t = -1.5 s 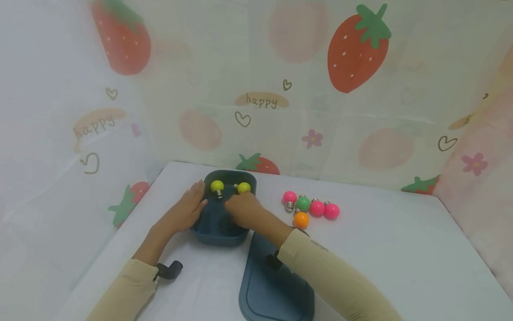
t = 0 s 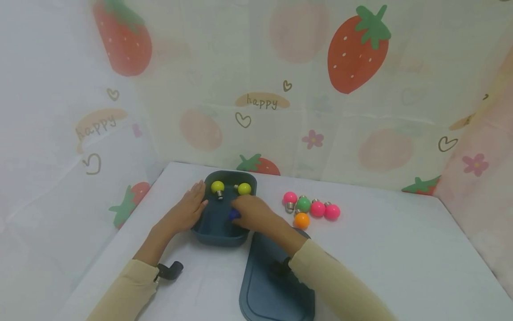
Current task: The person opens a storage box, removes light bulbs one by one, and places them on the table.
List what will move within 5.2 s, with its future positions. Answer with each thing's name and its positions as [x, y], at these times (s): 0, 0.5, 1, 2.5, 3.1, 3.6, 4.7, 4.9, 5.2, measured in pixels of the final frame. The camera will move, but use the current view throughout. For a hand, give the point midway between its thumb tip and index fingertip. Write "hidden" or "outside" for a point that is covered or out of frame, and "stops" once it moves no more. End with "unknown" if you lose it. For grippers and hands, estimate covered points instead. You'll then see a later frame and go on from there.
blue light bulb: [235, 215] [240, 211] [255, 211] [302, 218] [312, 216] [315, 219] [318, 224] stops
right hand: [232, 213] [236, 208] [250, 208] [294, 215] [304, 213] [307, 215] [311, 219] stops

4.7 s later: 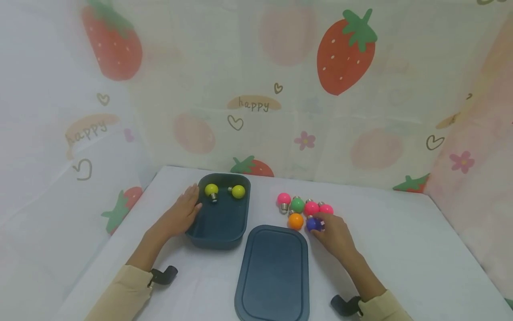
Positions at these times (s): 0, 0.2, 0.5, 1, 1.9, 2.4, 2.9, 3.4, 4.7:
right hand: [305, 219] [304, 219] [306, 216] [304, 214] [275, 203] [250, 193] [230, 189] [217, 183] [209, 182]

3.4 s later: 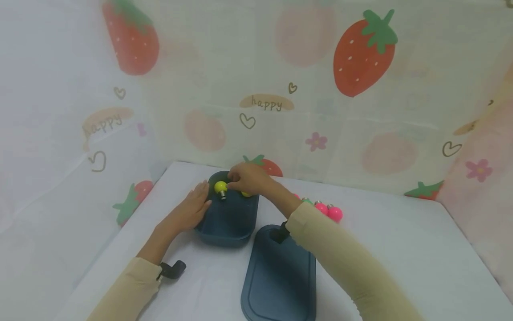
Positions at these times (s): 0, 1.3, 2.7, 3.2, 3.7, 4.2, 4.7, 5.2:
yellow light bulb: [220, 188] [221, 188] [223, 180] [234, 183] [248, 187] [264, 196] [287, 202] [305, 209]
right hand: [227, 181] [218, 180] [221, 175] [230, 177] [244, 184] [259, 190] [282, 197] [299, 203]

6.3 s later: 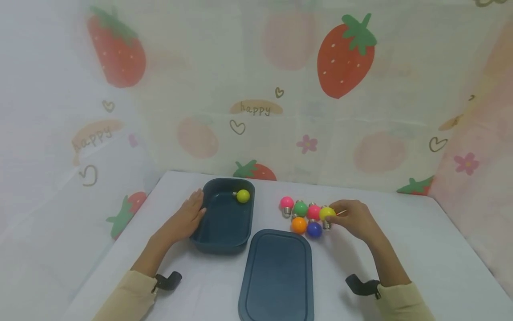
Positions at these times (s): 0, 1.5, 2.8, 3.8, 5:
yellow light bulb: [327, 215] [330, 227] [328, 227] stops
right hand: [319, 209] [322, 221] [324, 217] [313, 211] [275, 205]

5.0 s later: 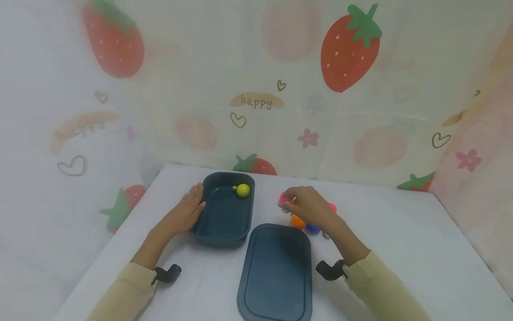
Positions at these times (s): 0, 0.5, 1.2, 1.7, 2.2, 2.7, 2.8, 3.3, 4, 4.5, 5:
yellow light bulb: [243, 190] [243, 190] [243, 190] [240, 190] [237, 194] [235, 197] [233, 198] [230, 202] [233, 203] [243, 206] [259, 210]
right hand: [275, 200] [256, 190] [242, 188] [236, 187] [236, 190] [234, 194] [232, 195] [227, 198] [229, 201] [239, 204] [254, 207]

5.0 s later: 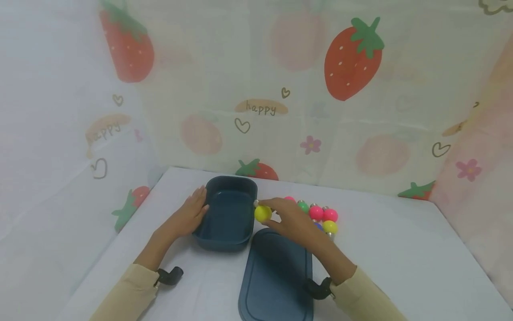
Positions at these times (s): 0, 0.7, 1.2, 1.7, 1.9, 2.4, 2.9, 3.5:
yellow light bulb: [262, 213] [285, 220] [307, 218] [322, 212] [329, 211] [344, 211] [348, 220] hidden
right hand: [257, 211] [280, 218] [300, 214] [314, 209] [319, 208] [333, 207] [337, 217] unknown

